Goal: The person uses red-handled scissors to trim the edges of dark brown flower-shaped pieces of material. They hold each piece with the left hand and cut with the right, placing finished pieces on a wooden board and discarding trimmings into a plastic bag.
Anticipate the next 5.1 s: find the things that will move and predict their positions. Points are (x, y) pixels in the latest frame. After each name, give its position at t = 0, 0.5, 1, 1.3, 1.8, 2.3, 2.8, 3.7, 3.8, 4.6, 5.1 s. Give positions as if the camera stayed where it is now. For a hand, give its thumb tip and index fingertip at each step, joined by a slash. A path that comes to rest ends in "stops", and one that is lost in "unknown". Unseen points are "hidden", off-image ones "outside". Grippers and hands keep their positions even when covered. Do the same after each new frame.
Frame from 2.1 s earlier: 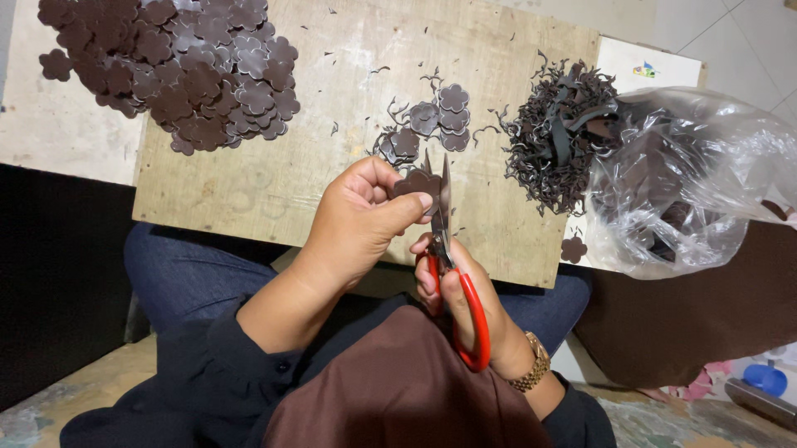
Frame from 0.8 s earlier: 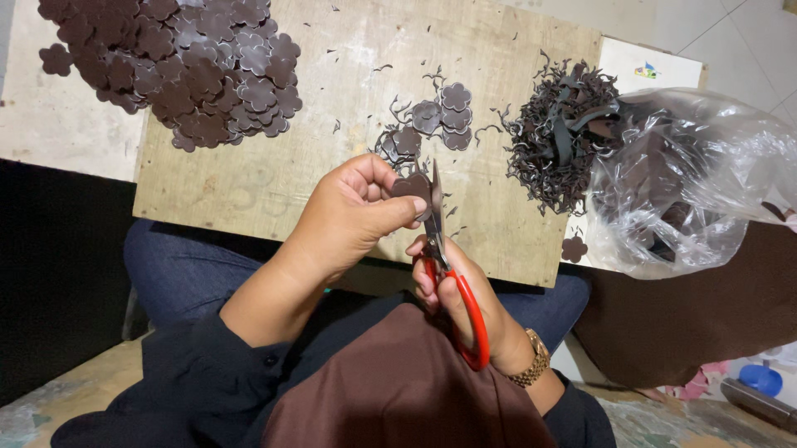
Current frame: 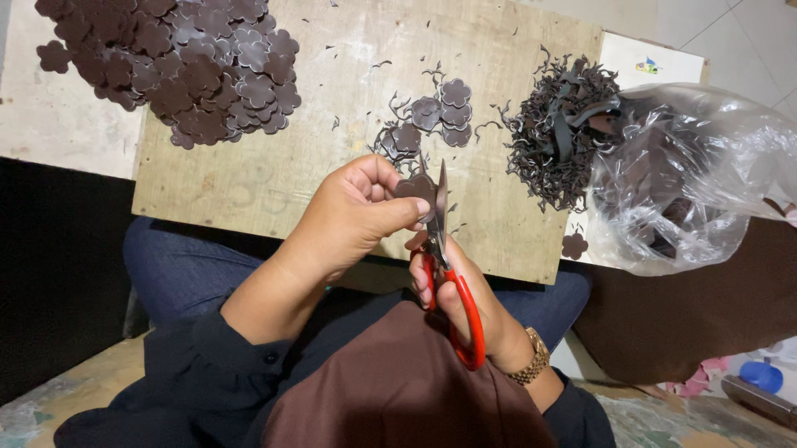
dark brown flower-shaped piece: (417, 195) (416, 197) (423, 206) (423, 206) (433, 218) (426, 216) (431, 215) (431, 216) (430, 215) (412, 203) (406, 197)
left hand: (419, 204)/(405, 193) (419, 206)/(404, 196) (424, 211)/(413, 198) (424, 210)/(420, 202) (433, 217)/(425, 218) (426, 210)/(422, 217) (430, 207)/(428, 216) (426, 209)/(423, 209) (424, 208)/(424, 208) (411, 196)/(408, 199) (405, 190)/(403, 195)
right hand: (447, 288)/(407, 235) (449, 281)/(407, 242) (454, 290)/(407, 243) (457, 285)/(408, 244) (473, 297)/(412, 247) (466, 301)/(409, 249) (461, 281)/(412, 252) (454, 273)/(414, 246) (453, 274)/(411, 246) (444, 276)/(408, 255) (437, 274)/(409, 259)

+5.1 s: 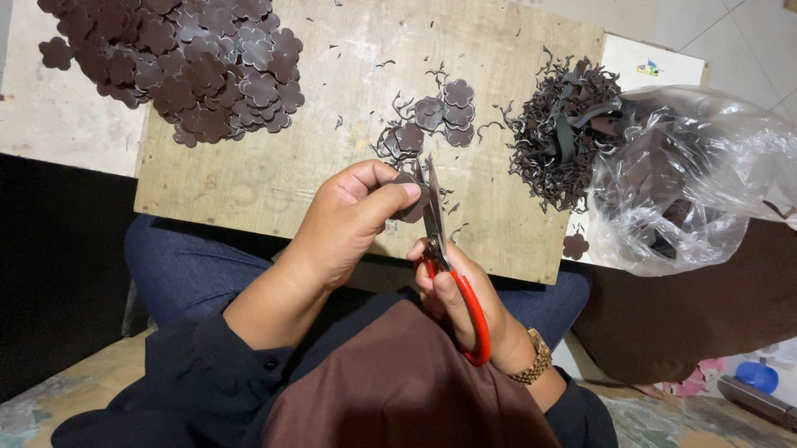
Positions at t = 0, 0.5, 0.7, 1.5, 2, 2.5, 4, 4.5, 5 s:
left hand: (410, 189)/(407, 194) (413, 192)/(411, 189) (419, 205)/(411, 204) (414, 204)/(410, 196) (410, 209)/(400, 178) (408, 207)/(395, 173) (403, 202)/(387, 171) (405, 204)/(389, 173) (409, 208)/(395, 178)

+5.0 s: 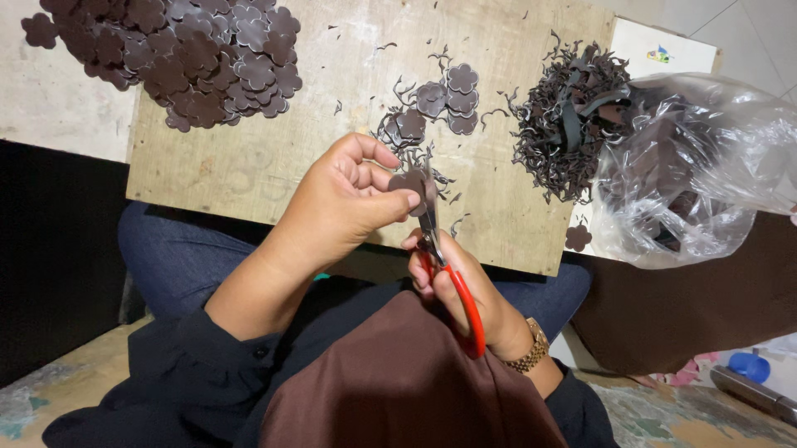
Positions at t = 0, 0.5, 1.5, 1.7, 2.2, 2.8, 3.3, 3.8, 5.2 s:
dark brown flower-shaped piece: (410, 193) (422, 198) (419, 197) (423, 201) (424, 202) (418, 199) (410, 197) (403, 190) (407, 189)
left hand: (410, 198)/(395, 167) (422, 203)/(420, 194) (420, 196)/(410, 197) (423, 202)/(410, 201) (421, 200)/(414, 200) (415, 192)/(410, 195) (411, 186)/(404, 192) (412, 188)/(408, 185) (413, 197)/(408, 185)
right hand: (440, 277)/(405, 244) (453, 282)/(407, 235) (449, 262)/(410, 231) (453, 266)/(413, 236) (453, 267)/(418, 249) stops

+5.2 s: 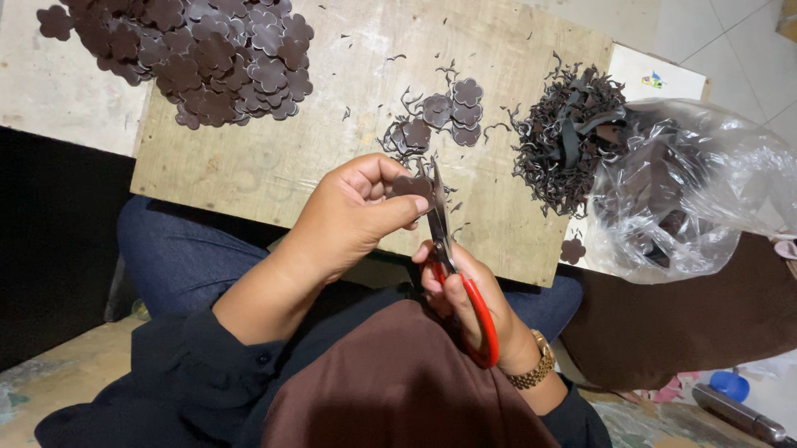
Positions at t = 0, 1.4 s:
left hand: (419, 203)/(415, 191) (418, 208)/(408, 173)

